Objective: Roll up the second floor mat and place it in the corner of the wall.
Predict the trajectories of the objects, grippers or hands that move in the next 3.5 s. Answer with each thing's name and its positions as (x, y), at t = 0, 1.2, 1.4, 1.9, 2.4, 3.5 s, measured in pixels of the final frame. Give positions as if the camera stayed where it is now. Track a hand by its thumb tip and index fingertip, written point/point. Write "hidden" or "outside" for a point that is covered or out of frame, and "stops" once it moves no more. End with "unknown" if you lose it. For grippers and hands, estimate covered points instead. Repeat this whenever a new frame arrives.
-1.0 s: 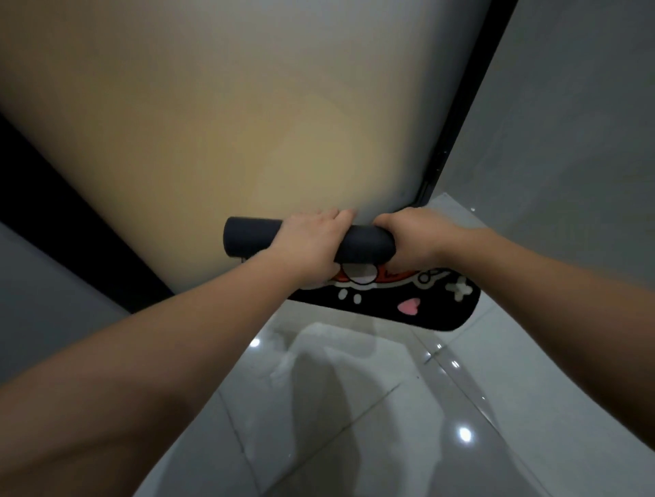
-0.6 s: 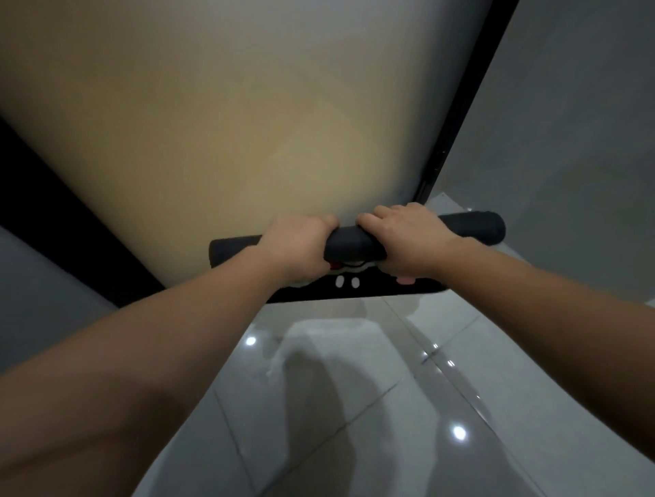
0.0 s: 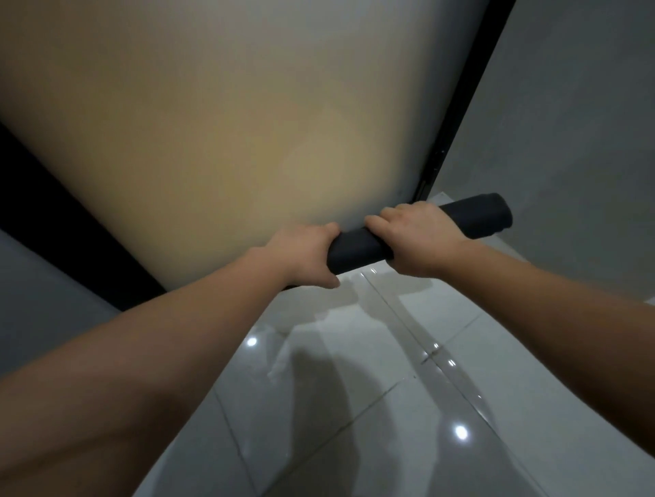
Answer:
black floor mat with cartoon print: (374, 244) (181, 396) (80, 463) outside outside outside
left hand: (338, 280)/(339, 241) (126, 471)/(129, 414) outside outside outside outside
right hand: (385, 247)/(375, 231) (244, 394)/(222, 369) (163, 443)/(118, 416) (20, 489)/outside outside outside

